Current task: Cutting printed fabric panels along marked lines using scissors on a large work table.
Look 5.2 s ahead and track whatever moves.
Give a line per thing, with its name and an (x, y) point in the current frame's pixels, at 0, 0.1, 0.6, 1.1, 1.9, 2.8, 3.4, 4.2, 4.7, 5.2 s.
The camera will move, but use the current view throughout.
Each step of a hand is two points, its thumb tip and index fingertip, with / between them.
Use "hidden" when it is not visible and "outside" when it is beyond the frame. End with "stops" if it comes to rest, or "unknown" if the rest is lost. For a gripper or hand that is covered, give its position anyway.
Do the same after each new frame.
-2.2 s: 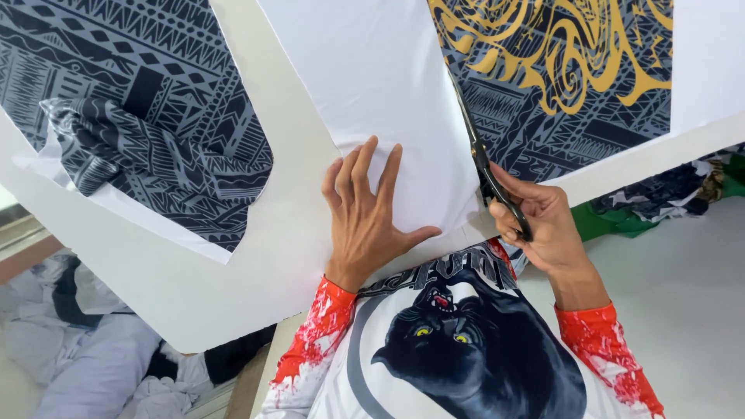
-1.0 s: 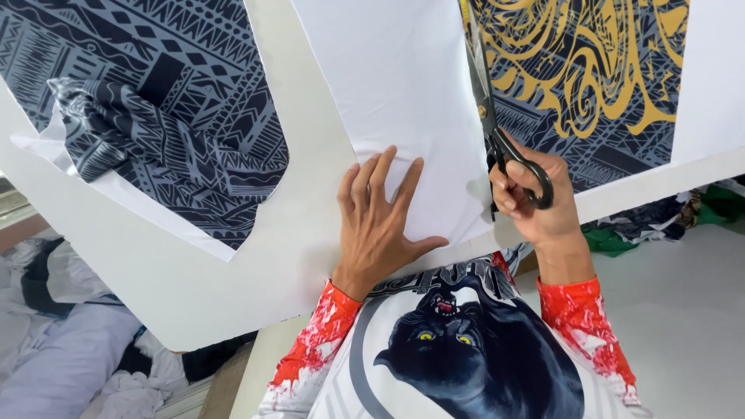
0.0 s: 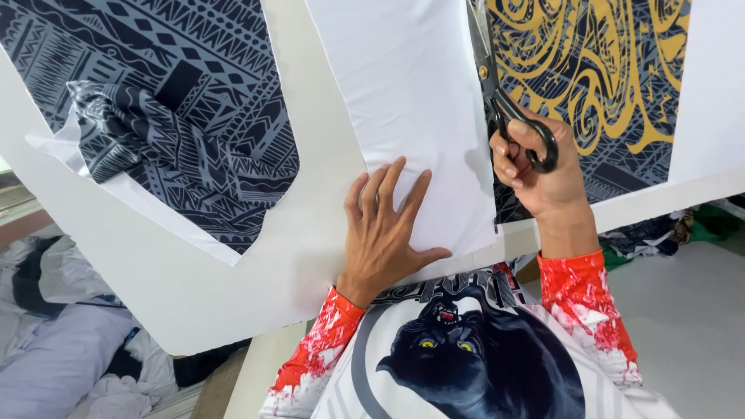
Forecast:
black tailor's scissors: (489, 84) (488, 69) (487, 44) (481, 17) outside outside outside outside outside outside
left hand: (452, 253)/(428, 174) (452, 253)/(428, 174) (451, 255)/(428, 175) (446, 259)/(424, 179) (446, 260)/(425, 180) (446, 262)/(425, 181) (444, 262)/(425, 182) (444, 262)/(425, 182) (449, 267)/(428, 183) (470, 282)/(436, 192)
right hand: (510, 127)/(493, 111) (511, 112)/(493, 111) (510, 86)/(496, 89) (511, 57)/(488, 42) (498, 2)/outside outside outside outside outside outside

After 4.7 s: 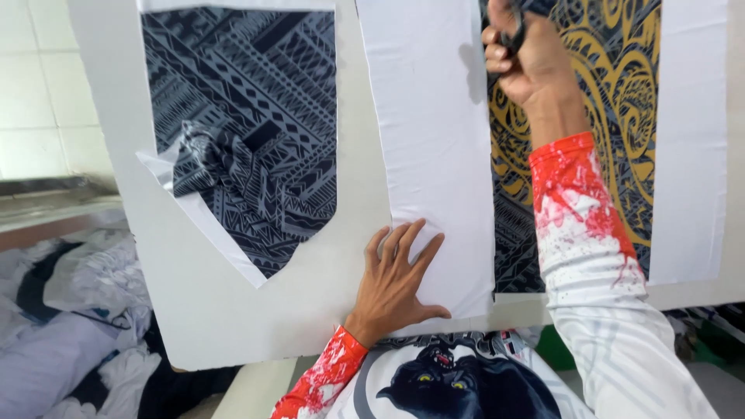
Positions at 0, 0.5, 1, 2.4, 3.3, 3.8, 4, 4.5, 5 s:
black tailor's scissors: (508, 21) (483, 0) outside (738, 233) (636, 368) (644, 351) (647, 334) (647, 332) (670, 329)
wide white fabric strip: (433, 137) (433, 137) (439, 168) hidden hidden hidden hidden hidden hidden
left hand: (448, 317)/(440, 238) (465, 331)/(446, 244) (461, 340)/(445, 264) (526, 88)/(528, 45) (520, 99)/(500, 63) (643, 272)/(653, 273) (657, 297)/(659, 293) (659, 297)/(665, 288) (659, 295)/(665, 289)
right hand: (490, 4)/(501, 21) (473, 12)/(476, 16) outside (653, 240)/(632, 239) (631, 409)/(641, 376) (655, 395)/(648, 361) (655, 378)/(649, 342) (646, 368)/(651, 330) (663, 367)/(680, 336)

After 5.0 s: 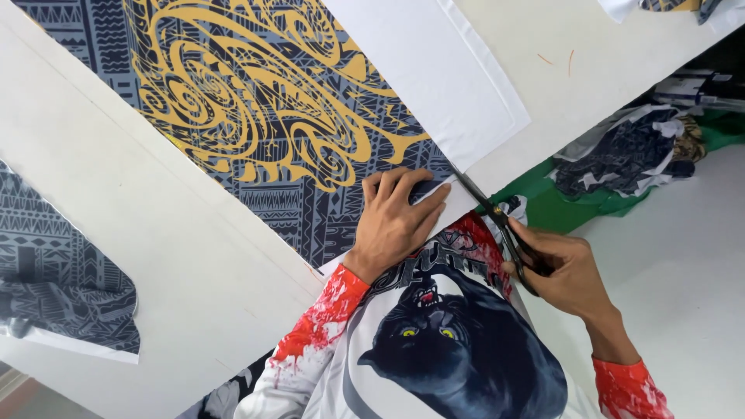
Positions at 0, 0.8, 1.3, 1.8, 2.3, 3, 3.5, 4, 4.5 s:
black tailor's scissors: (499, 216) (476, 192) (498, 210) (479, 195) (468, 183) (451, 164) (438, 145) (451, 162) (438, 148)
left hand: (442, 201)/(447, 190) (439, 198)/(443, 189) (445, 208)/(443, 177) (441, 206)/(443, 185) (443, 206)/(446, 184) (443, 204)/(447, 184) (441, 202)/(440, 192) (449, 204)/(444, 174) (453, 208)/(446, 181)
right hand: (506, 260)/(507, 221) (480, 237)/(484, 198) (517, 261)/(510, 216) (489, 244)/(492, 201) (479, 229)/(481, 187) (460, 213)/(462, 168) (443, 199)/(447, 152) (458, 221)/(464, 166) (443, 205)/(454, 154)

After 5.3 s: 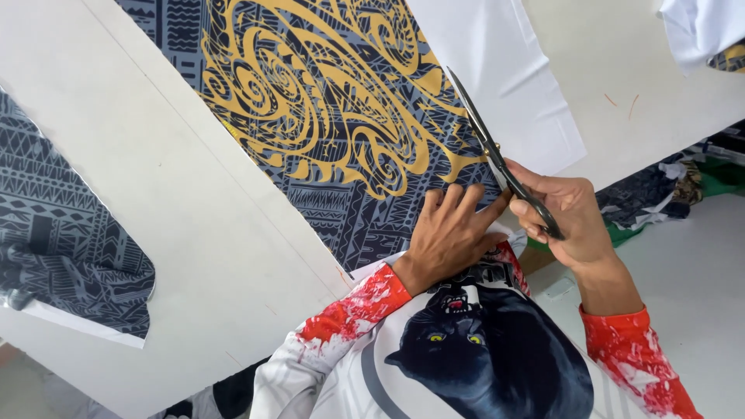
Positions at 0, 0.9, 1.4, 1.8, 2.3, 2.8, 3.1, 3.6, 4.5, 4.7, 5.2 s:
black tailor's scissors: (491, 151) (474, 122) (458, 101) (447, 77) (431, 49) (413, 23) (409, 5) outside outside outside outside
left hand: (503, 231)/(506, 190) (501, 233)/(493, 209) (496, 238)/(496, 201) (496, 239)/(510, 190) (495, 237)/(505, 189) (492, 241)/(505, 190) (491, 242)/(503, 189) (495, 249)/(502, 190) (493, 247)/(497, 189) stops
right hand: (523, 203)/(508, 165) (492, 176)/(488, 139) (477, 157)/(473, 120) (465, 132)/(461, 98) (453, 107)/(447, 75) (432, 74)/(426, 43) (436, 44)/(425, 33) (414, 23)/(444, 39) outside outside outside

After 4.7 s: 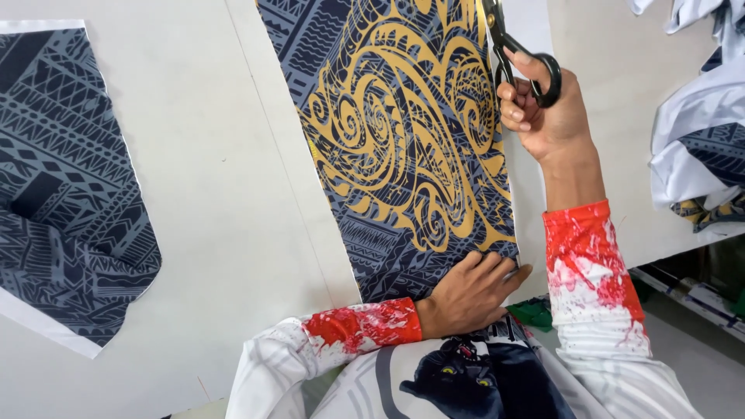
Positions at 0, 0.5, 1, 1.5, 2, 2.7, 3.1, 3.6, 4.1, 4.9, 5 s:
black tailor's scissors: (498, 33) (496, 9) outside outside outside outside outside outside (505, 131) (558, 336) (568, 352)
navy and gold printed fabric panel: (402, 126) (402, 126) (402, 126) (402, 126) (402, 126) (402, 126) (402, 126) (389, 118) (315, 125) (323, 146) (361, 121)
narrow white fabric strip: (527, 28) (527, 28) (527, 28) (527, 28) (527, 28) (527, 28) (527, 28) (527, 28) (524, 252) hidden hidden
left hand: (508, 312)/(529, 264) (507, 311)/(527, 266) (506, 306)/(525, 268) (506, 313)/(523, 268) (504, 314)/(523, 270) (504, 312)/(522, 272) (505, 316)/(523, 272) (485, 277)/(485, 242) (334, 214)/(327, 204) (329, 155)/(330, 139) (396, 122)/(382, 102)
right hand: (517, 60)/(510, 61) (511, 30)/(508, 34) (503, 20)/(498, 20) outside/(509, 0) outside outside outside outside (501, 178)/(510, 137) (506, 347)/(545, 332) (515, 357)/(554, 346)

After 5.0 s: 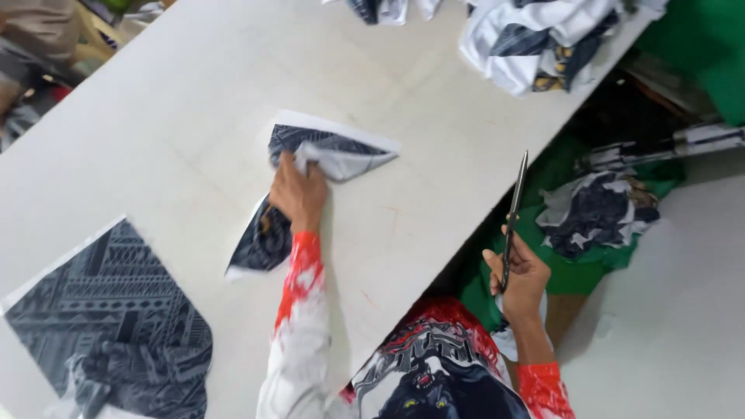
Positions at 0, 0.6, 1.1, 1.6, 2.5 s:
black tailor's scissors: (512, 221) (504, 221) (430, 200) (447, 164) (468, 108)
navy and gold printed fabric panel: (297, 180) (476, 82) (476, 82) (476, 82) hidden
navy and grey patterned fabric panel: (116, 326) (116, 326) (204, 280) outside outside
left hand: (311, 165)/(294, 159) (204, 231)/(140, 225) (233, 272)/(217, 266) outside unknown
right hand: (482, 251)/(503, 225) (491, 254)/(508, 224) (440, 238)/(444, 198) (461, 196)/(455, 165) (478, 143)/(480, 109)

